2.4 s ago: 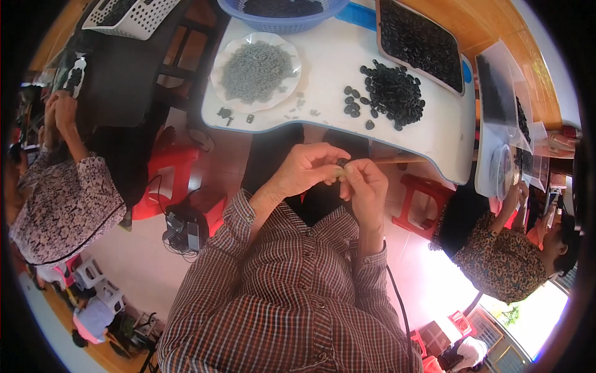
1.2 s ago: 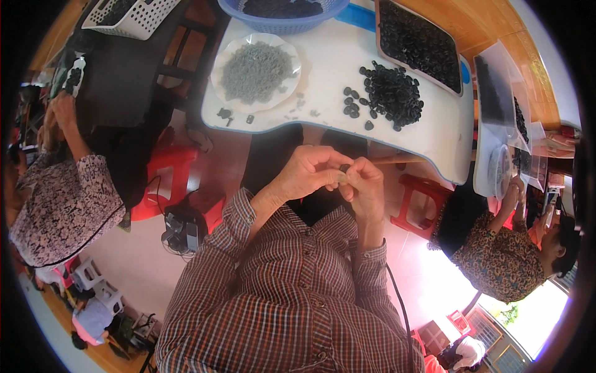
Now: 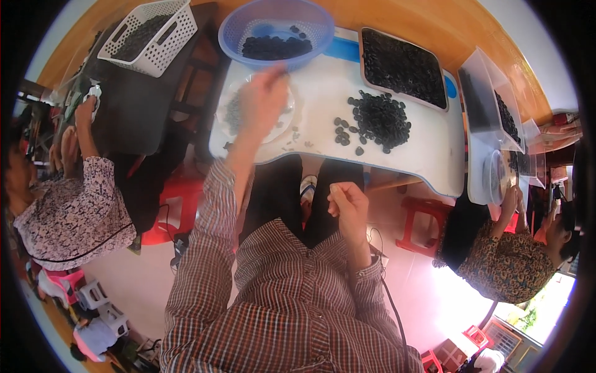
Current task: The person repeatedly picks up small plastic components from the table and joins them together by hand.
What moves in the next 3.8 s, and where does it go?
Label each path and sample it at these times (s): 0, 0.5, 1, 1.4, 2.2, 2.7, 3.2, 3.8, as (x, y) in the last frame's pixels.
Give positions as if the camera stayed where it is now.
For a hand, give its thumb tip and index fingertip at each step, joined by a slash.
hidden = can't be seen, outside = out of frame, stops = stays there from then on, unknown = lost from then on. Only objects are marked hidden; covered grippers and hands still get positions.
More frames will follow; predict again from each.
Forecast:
black oval plastic shell: (359, 151) (359, 151) (359, 151) (359, 151) (352, 152) (337, 157) (342, 157) (335, 161)
black oval plastic cover: hidden hidden hidden hidden hidden hidden (331, 156) (343, 151)
left hand: (287, 81)/(283, 70) (303, 117)/(302, 113) (311, 160)/(317, 150) (313, 160)/(317, 153) (324, 159)/(323, 158) (328, 162)/(332, 152) (326, 158)/(328, 156) (329, 165)/(332, 164)
right hand: (336, 187)/(332, 189) (336, 185)/(333, 187) (333, 181)/(332, 183) (356, 165)/(357, 165) (353, 156)/(354, 154) (340, 163)/(340, 160) (347, 160)/(348, 156) (339, 167)/(339, 159)

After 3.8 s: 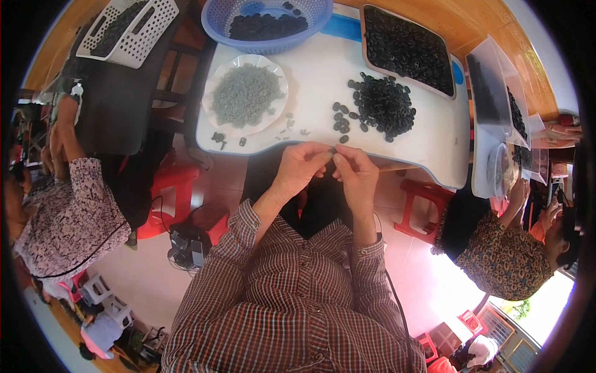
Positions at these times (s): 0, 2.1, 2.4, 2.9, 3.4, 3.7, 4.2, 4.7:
black oval plastic shell: (334, 151) (336, 170) stops
left hand: (327, 154)/(331, 152) (328, 162)/(332, 166) stops
right hand: (338, 156)/(339, 147) (341, 172)/(336, 172) (342, 172)/(336, 171) (339, 172)/(336, 171) (337, 172)/(336, 171) (338, 173)/(339, 166) stops

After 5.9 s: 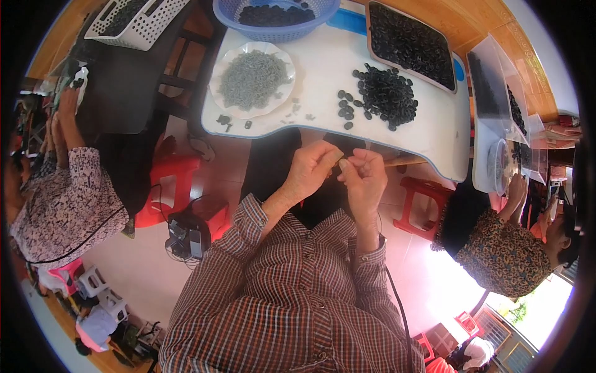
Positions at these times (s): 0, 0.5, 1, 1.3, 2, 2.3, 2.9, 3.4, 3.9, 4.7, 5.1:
black oval plastic shell: (345, 159) (341, 153) (335, 154) (340, 154) (339, 155) (340, 154) (341, 152) (350, 152) (358, 150) (358, 146) (353, 147)
black oval plastic cover: (348, 125) (348, 125) (348, 125) (348, 125) (348, 125) (348, 125) (348, 125) (348, 125) (351, 125) (347, 147) (343, 147)
left hand: (337, 154)/(338, 156) (333, 149)/(335, 153) (332, 145)/(334, 155) (330, 144)/(334, 155) (332, 153)/(332, 154) (333, 153)/(332, 153) (333, 149)/(335, 153) (338, 137)/(336, 135) (350, 131)/(343, 126) (342, 153)/(345, 143) (339, 152)/(341, 143)
right hand: (345, 161)/(355, 153) (340, 161)/(347, 152) (341, 161)/(341, 151) (344, 160)/(345, 153) (343, 159)/(340, 153) (342, 158)/(340, 154) (345, 157)/(342, 150) (355, 156)/(353, 152) (362, 154)/(361, 149) (364, 151)/(361, 146) (359, 152)/(356, 148)

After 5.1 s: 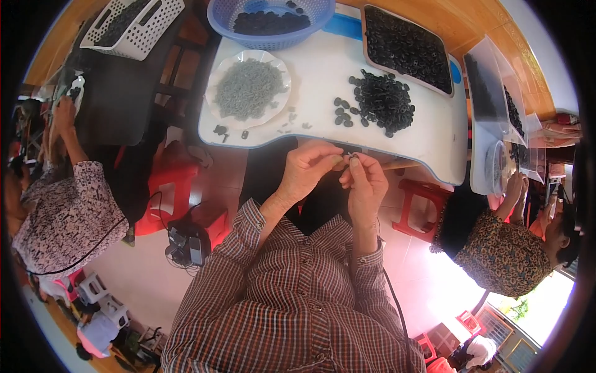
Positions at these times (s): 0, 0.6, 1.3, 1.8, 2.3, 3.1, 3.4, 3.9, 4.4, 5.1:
black oval plastic shell: (350, 156) (353, 156) (350, 157) (347, 159) (344, 159) (338, 161) (338, 162) (338, 165) stops
black oval plastic cover: (341, 156) (342, 160) (341, 162) (338, 160) (337, 157) (335, 159) (336, 161) (338, 166) stops
left hand: (337, 161)/(339, 152) (339, 166)/(342, 152) (340, 170)/(343, 156) (337, 168)/(342, 154) (335, 165)/(340, 150) (334, 167)/(337, 151) (335, 171)/(338, 153) (337, 175)/(340, 159) (337, 176)/(341, 161) (332, 176)/(335, 161)
right hand: (357, 160)/(354, 156) (360, 161)/(357, 156) (356, 162)/(354, 158) (353, 162)/(351, 158) (352, 164)/(352, 159) (347, 167)/(345, 163) (347, 168)/(345, 164) unknown

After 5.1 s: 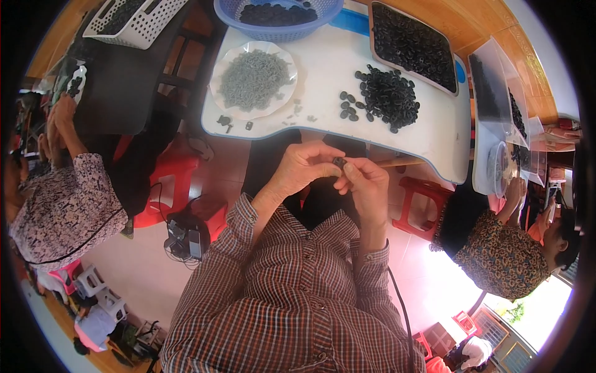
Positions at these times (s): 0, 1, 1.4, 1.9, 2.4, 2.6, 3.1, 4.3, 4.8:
left hand: (336, 170)/(340, 155) (340, 179)/(343, 166) (346, 178)/(348, 164) (343, 180)/(351, 161) (339, 181)/(347, 164) (339, 184)/(346, 166) (339, 177)/(348, 160) (335, 162)/(341, 150) (334, 157)/(341, 147)
right hand: (350, 164)/(343, 160) (349, 171)/(346, 172) (353, 169)/(351, 172) (358, 169)/(350, 171) (354, 174)/(347, 174) (352, 175)/(346, 178) (355, 171)/(348, 177) (341, 159)/(338, 163) (343, 157)/(340, 163)

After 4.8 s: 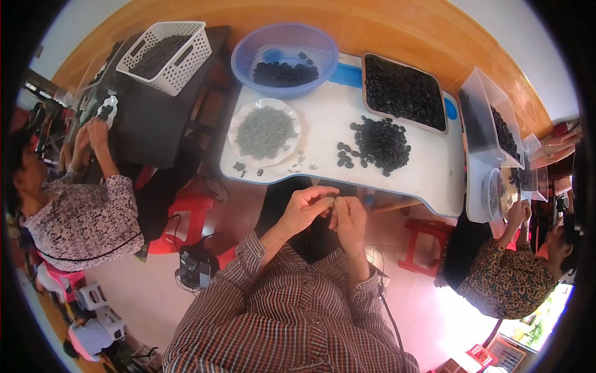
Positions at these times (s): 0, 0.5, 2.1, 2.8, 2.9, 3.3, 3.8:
left hand: (331, 200)/(337, 191) (283, 86)/(282, 80) (358, 160)/(359, 155) (362, 162)/(362, 156) (363, 163)/(363, 156) (361, 164)/(363, 160) (355, 171)/(357, 170)
right hand: (339, 199)/(336, 205) (331, 203)/(329, 208) (344, 200)/(343, 203) (343, 201)/(341, 204) (342, 201)/(341, 204) (345, 200)/(343, 204) (353, 198)/(351, 201)

